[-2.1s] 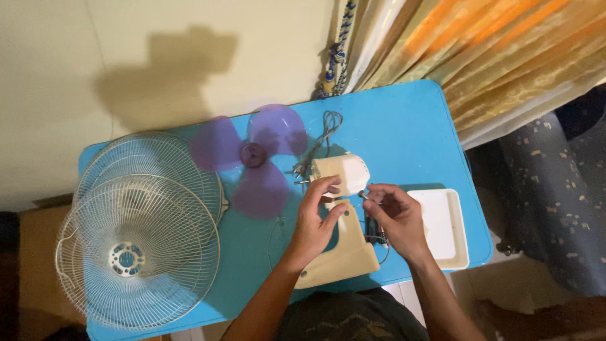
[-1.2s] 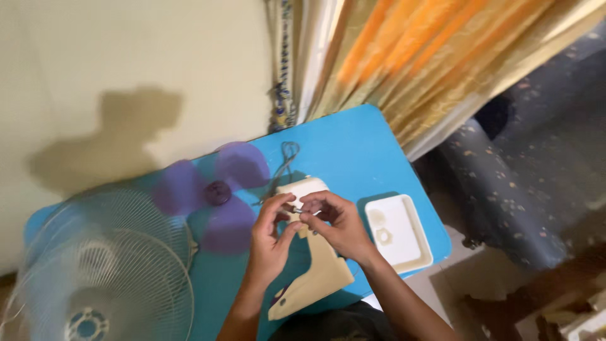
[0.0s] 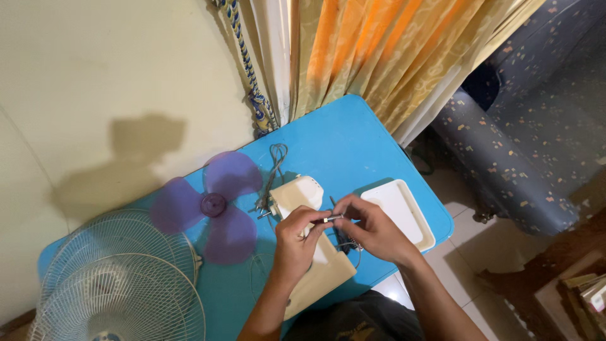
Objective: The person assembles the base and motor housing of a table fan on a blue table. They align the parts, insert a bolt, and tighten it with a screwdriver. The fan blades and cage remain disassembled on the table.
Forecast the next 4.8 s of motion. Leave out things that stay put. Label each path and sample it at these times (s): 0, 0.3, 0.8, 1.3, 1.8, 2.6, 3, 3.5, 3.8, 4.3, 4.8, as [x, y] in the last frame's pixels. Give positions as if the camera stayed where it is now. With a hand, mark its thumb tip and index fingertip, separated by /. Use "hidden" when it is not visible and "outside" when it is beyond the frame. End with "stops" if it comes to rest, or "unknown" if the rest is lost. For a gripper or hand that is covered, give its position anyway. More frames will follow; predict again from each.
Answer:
metal bolt: [333, 218] [328, 222] [337, 222] [332, 222] [338, 220] [331, 216] [328, 213] [320, 222] [317, 222] [313, 226] [313, 226]
small metal nut: hidden hidden hidden hidden hidden [298, 221] [291, 232] [293, 239] stops
left hand: [328, 224]/[327, 213] [330, 227]/[328, 215] [331, 228]/[330, 218] [331, 228]/[326, 218] [315, 216]/[317, 211] [300, 224]/[299, 215] [292, 237]/[290, 228] [294, 243]/[293, 235] stops
right hand: [338, 219]/[336, 220] [337, 214]/[335, 230] [338, 224]/[336, 226] [340, 223]/[337, 227] [338, 225]/[334, 221] [339, 221]/[331, 214] [337, 215]/[332, 211] [328, 221]/[326, 215] [322, 220]/[319, 215] [317, 224]/[314, 220] [316, 227]/[315, 222]

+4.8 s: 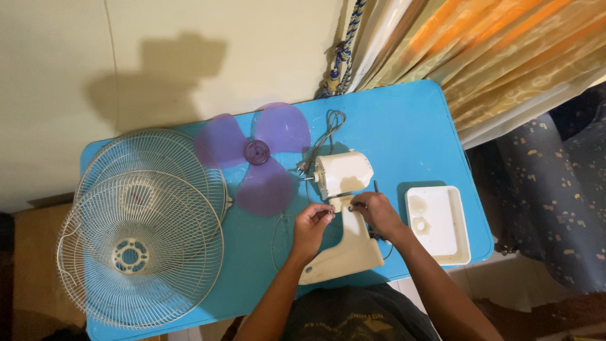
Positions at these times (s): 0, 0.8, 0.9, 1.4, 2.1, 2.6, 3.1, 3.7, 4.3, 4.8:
left hand: [331, 216]/[332, 208] [322, 216]/[328, 215] [321, 219]/[328, 218] [339, 203]/[342, 218] [339, 202]/[345, 205] [341, 204]/[348, 207] [339, 206]/[346, 210] [352, 205]/[352, 205] [355, 204]/[355, 205] [347, 202]/[352, 205]

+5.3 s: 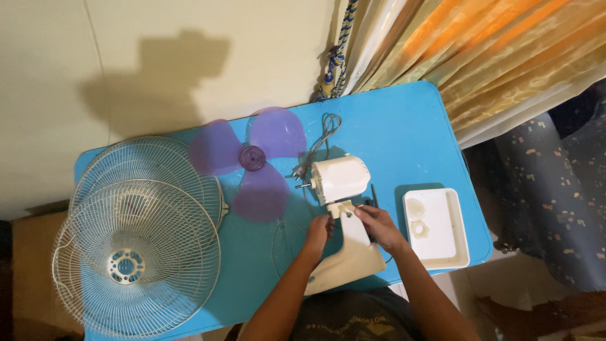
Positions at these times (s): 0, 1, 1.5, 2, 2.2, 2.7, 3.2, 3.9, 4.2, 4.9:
cream fan base: [354, 255] [355, 263] [355, 263] [356, 258] [356, 258] [356, 260] [355, 260] [355, 260] [355, 260] [366, 260]
left hand: [327, 213]/[334, 219] [353, 235]/[353, 216] [352, 224]/[352, 215] [355, 227]/[351, 209] [355, 228]/[350, 210] [357, 220]/[353, 213] [349, 222]/[351, 217] [346, 223]/[351, 217] [347, 223]/[350, 218] [357, 216]/[357, 208]
right hand: [357, 211]/[351, 209] [352, 244]/[349, 231] [382, 233]/[383, 225] [376, 227]/[374, 218] [359, 232]/[365, 218] [352, 232]/[345, 224] [350, 229]/[346, 220] [350, 229]/[346, 219] [354, 228]/[349, 217] [362, 218]/[357, 215]

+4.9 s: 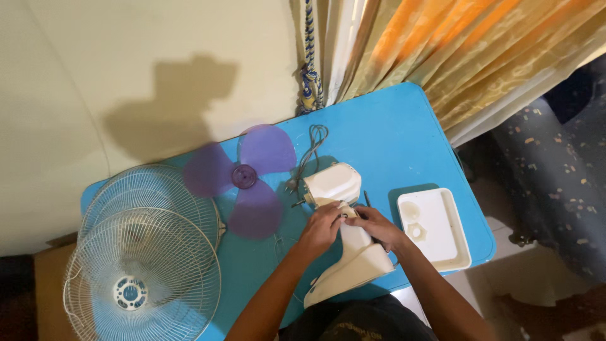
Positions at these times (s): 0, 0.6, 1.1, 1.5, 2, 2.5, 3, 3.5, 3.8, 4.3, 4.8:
cream fan base: [357, 261] [323, 259] [323, 261] [345, 261] [361, 264] [366, 264] [367, 264] [366, 265] [365, 268] [367, 266] [368, 263]
left hand: [342, 219]/[342, 210] [335, 212]/[336, 205] [337, 215]/[335, 207] [341, 217]/[341, 209] [338, 223]/[346, 214] [343, 228]/[347, 220] [347, 228]/[347, 223] [351, 221]/[345, 226] [347, 225]/[346, 227] [309, 232]/[320, 234] [312, 233]/[322, 234]
right hand: [348, 220]/[345, 218] [351, 213]/[333, 215] [342, 226]/[328, 230] [356, 247]/[356, 215] [363, 215]/[346, 226] [365, 213]/[348, 226] [362, 215]/[349, 229] [362, 215]/[350, 230] [361, 216]/[349, 232] [367, 218]/[353, 229] [378, 250]/[361, 220]

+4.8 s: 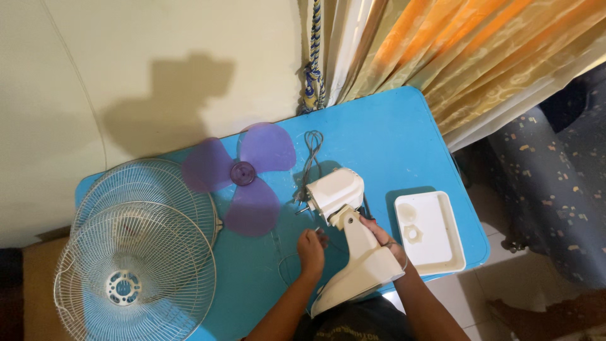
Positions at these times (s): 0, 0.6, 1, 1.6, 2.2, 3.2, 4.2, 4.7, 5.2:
cream fan base: [366, 264] [365, 259] [355, 256] [323, 251] [312, 272] [303, 281] [302, 280] [302, 277] [302, 275]
cream fan motor housing: [335, 191] [334, 189] [330, 182] [308, 175] [298, 195] [298, 202] [295, 205] [300, 201] [302, 197]
metal bolt: [317, 229] [334, 216] [318, 210] [286, 215] [274, 233] [266, 229] [271, 228] [274, 223] [276, 220]
left hand: [311, 233]/[321, 234] [359, 230]/[335, 205] [344, 231]/[323, 202] [300, 222]/[297, 206] [284, 241]/[280, 233] [281, 233]/[275, 230] [282, 236]/[276, 235] [289, 226]/[283, 226] [284, 223]/[287, 220]
right hand: [376, 251]/[361, 221] [361, 215]/[343, 208] [333, 209]/[335, 204] [292, 216]/[308, 198] [275, 235]/[293, 217] [321, 246]/[315, 241] [315, 304]/[310, 256] [313, 300]/[310, 253] [311, 300]/[312, 253]

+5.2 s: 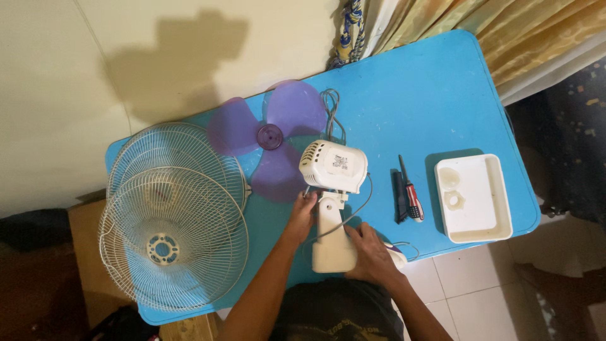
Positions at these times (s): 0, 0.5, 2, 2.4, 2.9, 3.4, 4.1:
cream fan base: [335, 247] [341, 253] [346, 266] [340, 266] [344, 272] [347, 273] [349, 272]
left hand: [315, 194]/[318, 190] [325, 199]/[320, 193] [333, 201]/[329, 192] [334, 201]/[330, 192] [332, 201]/[343, 201] [331, 201]/[345, 205] [335, 199]/[349, 202]
right hand: [345, 273]/[346, 225] [358, 282]/[353, 234] [368, 292]/[358, 240] [357, 297]/[353, 243] [361, 301]/[360, 247] [365, 301]/[364, 251] [360, 302]/[365, 248]

